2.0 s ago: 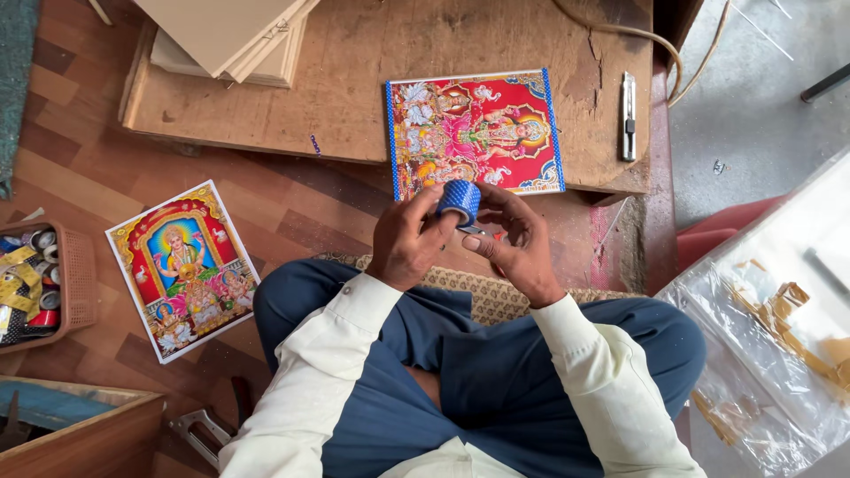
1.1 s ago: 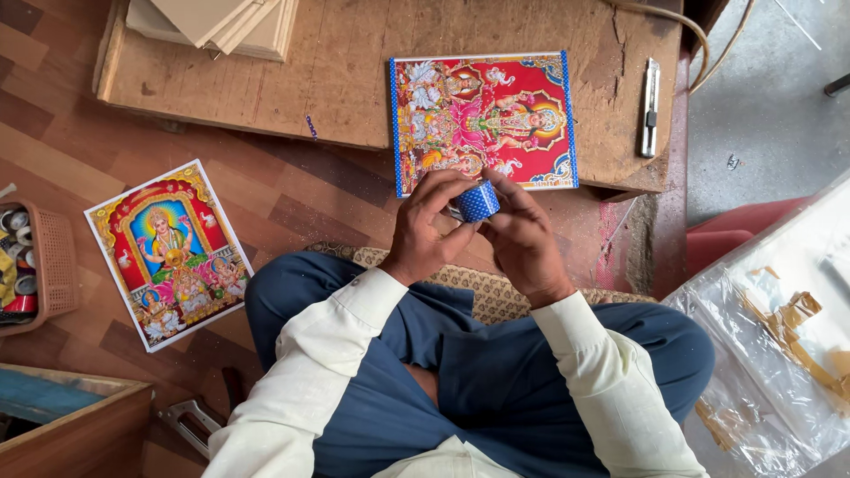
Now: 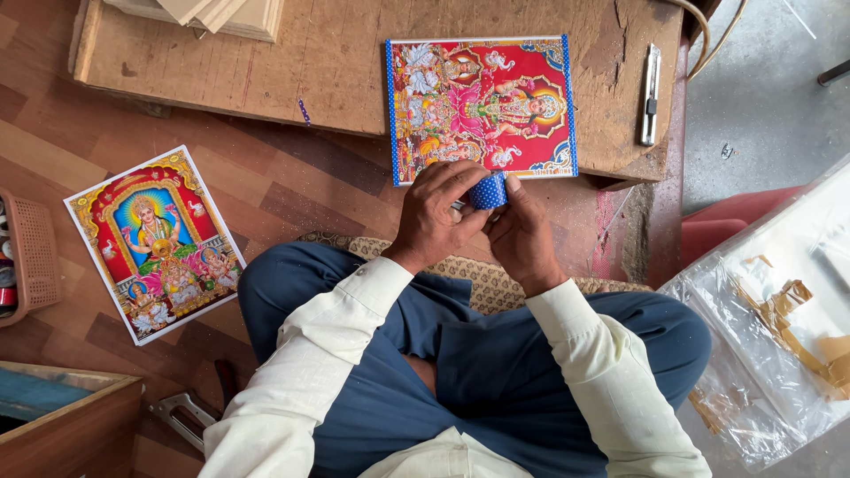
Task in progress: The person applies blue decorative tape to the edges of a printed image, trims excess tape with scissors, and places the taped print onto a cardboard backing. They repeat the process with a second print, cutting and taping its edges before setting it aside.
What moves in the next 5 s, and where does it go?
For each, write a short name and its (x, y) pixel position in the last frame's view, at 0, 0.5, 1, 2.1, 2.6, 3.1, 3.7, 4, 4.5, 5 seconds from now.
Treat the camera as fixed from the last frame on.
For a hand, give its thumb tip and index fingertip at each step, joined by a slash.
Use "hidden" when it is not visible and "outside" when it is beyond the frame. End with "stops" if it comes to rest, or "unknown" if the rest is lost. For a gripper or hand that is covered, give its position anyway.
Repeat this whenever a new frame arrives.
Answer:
blue dotted tape roll: (487, 191) (495, 192) (475, 197) (451, 192) (461, 197) (471, 209) (463, 205) (458, 208) (450, 211) (447, 204)
left hand: (485, 208)/(484, 169) (485, 212)/(481, 170) (469, 212)/(468, 177) (456, 207)/(449, 196) (465, 215)/(454, 197) (474, 232)/(476, 193) (455, 213)/(471, 174) (451, 215)/(467, 185) (443, 214)/(461, 186) (442, 207)/(459, 181)
right hand: (516, 180)/(481, 184) (523, 181)/(486, 183) (491, 191)/(470, 185) (463, 216)/(471, 213) (452, 219)/(477, 176) (480, 211)/(483, 191) (480, 224)/(486, 215) (481, 230)/(476, 220) (465, 230)/(472, 224) (464, 226)/(472, 218)

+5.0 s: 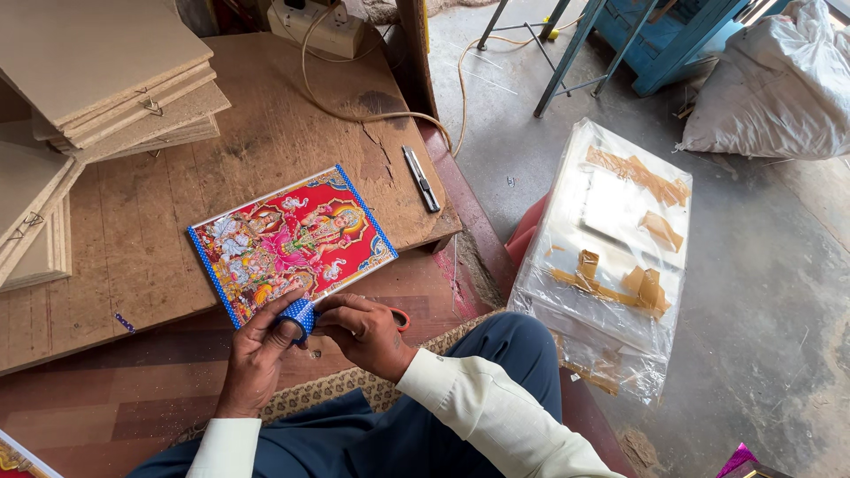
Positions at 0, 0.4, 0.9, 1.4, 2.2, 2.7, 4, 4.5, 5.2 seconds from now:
left hand: (292, 324)/(301, 295) (293, 326)/(301, 295) (296, 325)/(303, 296) (296, 324)/(303, 295) (296, 324)/(303, 295) (295, 325)/(302, 296) (299, 326)/(299, 293) (307, 329)/(305, 294) (313, 336)/(311, 303)
right hand: (318, 330)/(319, 320) (318, 332)/(320, 323) (320, 329)/(320, 321) (318, 331)/(320, 320) (319, 329)/(321, 322) (318, 330)/(320, 321) (331, 311)/(325, 300) (328, 314)/(318, 304) (331, 323)/(324, 315)

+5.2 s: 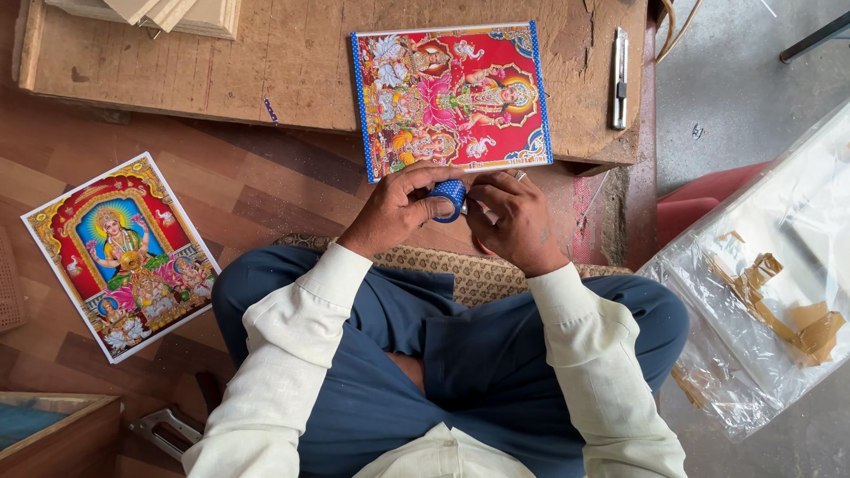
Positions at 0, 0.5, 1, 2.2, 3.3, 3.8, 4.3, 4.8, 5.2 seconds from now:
blue dotted tape roll: (448, 200) (440, 184) (436, 195) (427, 193) (437, 198) (434, 211) (326, 204) (337, 188) (338, 188)
left hand: (452, 211)/(460, 175) (438, 181)/(448, 159) (439, 194)/(449, 173) (417, 177)/(431, 177) (464, 226)/(456, 203) (450, 229)/(429, 209) (364, 212)/(334, 214) (362, 185)/(352, 178) (363, 185)/(353, 178)
right hand: (472, 206)/(470, 194) (468, 191)/(474, 172) (467, 195)/(466, 182) (457, 194)/(454, 186) (450, 205)/(460, 208) (463, 194)/(471, 202) (548, 170)/(549, 182) (548, 157)/(548, 169) (548, 157)/(548, 169)

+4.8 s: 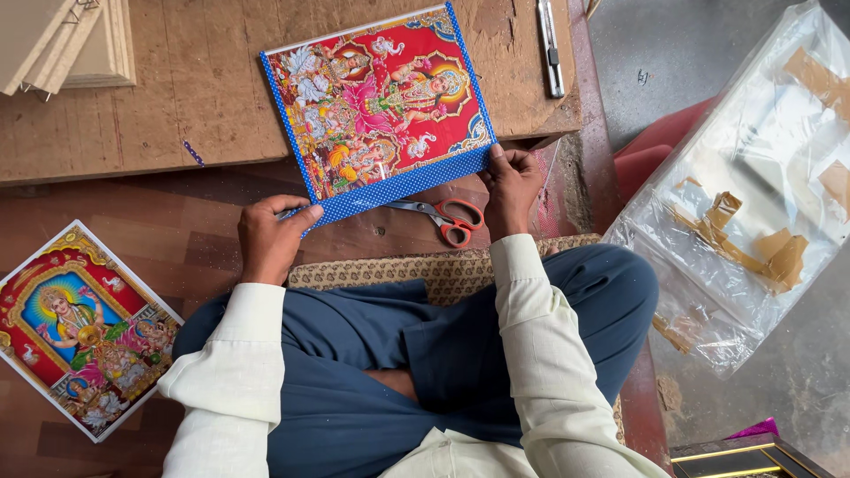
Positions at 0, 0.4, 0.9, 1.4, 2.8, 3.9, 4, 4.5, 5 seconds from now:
orange-handled scissors: (440, 216) (440, 216) (440, 216) (440, 216) (440, 216) (440, 216) (421, 216) (400, 232) (379, 333)
left hand: (318, 211)/(306, 205) (318, 211)/(307, 205) (327, 219)/(314, 211) (318, 201)/(309, 203) (312, 204)/(311, 202) (322, 196)/(322, 199) (322, 193)/(323, 196) stops
right hand: (499, 143)/(502, 154) (499, 143)/(501, 155) (499, 140)/(509, 148) (498, 137)/(500, 133) (500, 134)/(499, 136) (442, 233)/(446, 207) (436, 235)/(441, 211) (396, 242)/(409, 228) (376, 336)/(380, 344)

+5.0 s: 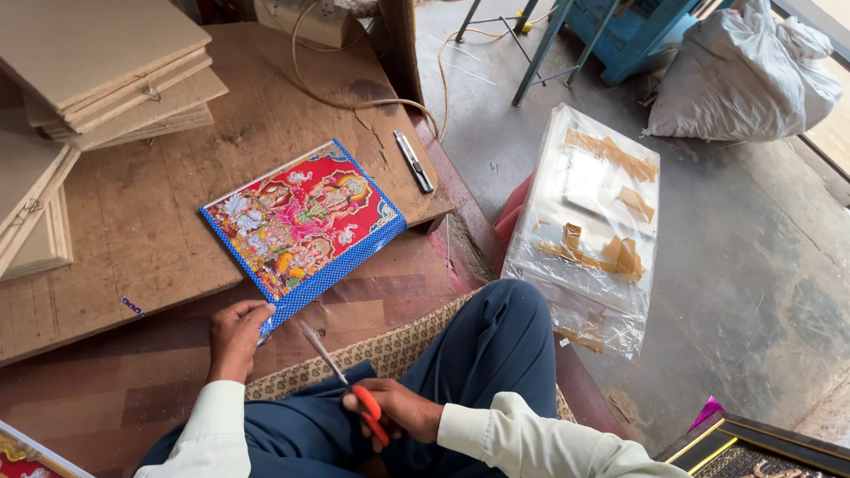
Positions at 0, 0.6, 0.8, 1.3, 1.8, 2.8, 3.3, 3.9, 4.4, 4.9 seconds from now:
blue dotted tape roll: (262, 329) (260, 339) (260, 337) (257, 337) (167, 285) (136, 277) stops
red deity print with blue taped edges: (303, 223) (303, 223) (303, 223) (303, 223) (303, 223) (303, 223) (308, 227) (388, 246) (366, 267) (322, 270)
orange-handled scissors: (348, 386) (315, 361) (318, 354) (321, 358) (356, 338) (356, 352) (367, 361) stops
left hand: (273, 302)/(273, 301) (267, 307)/(265, 307) (269, 305)/(268, 304) (264, 309)/(266, 305) (198, 282)/(125, 253) (241, 275)/(240, 278) (270, 264)/(277, 263) (367, 301)/(378, 291) (280, 281)/(268, 267) (237, 284)/(231, 271)
right hand: (347, 396)/(353, 410) (313, 376)/(308, 372) (318, 370)/(311, 364) (322, 380)/(319, 365) (375, 342)/(369, 334) (379, 363)/(372, 354) (357, 337)/(372, 305) (401, 287)/(403, 276) (438, 243)/(434, 232) (393, 237)/(389, 228)

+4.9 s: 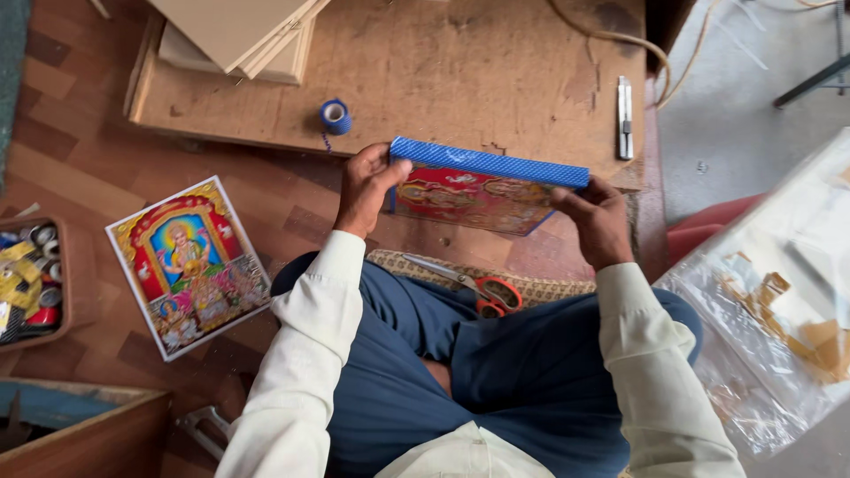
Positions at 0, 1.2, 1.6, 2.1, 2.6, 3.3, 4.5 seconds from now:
red deity print with blue taped edges: (478, 189) (481, 204) (476, 194) (476, 200) (476, 207) (482, 205) (472, 163)
left hand: (404, 164)/(404, 152) (398, 171)/(395, 184) (397, 168)/(396, 182) (391, 174)/(386, 156) (453, 204)/(463, 195) (415, 195)/(417, 185) (387, 71)/(389, 75)
right hand: (560, 190)/(560, 180) (571, 193)/(579, 187) (468, 189)/(485, 190) (470, 185)/(483, 190) (479, 186)/(480, 176) (551, 216)/(557, 205) (556, 191)/(541, 206)

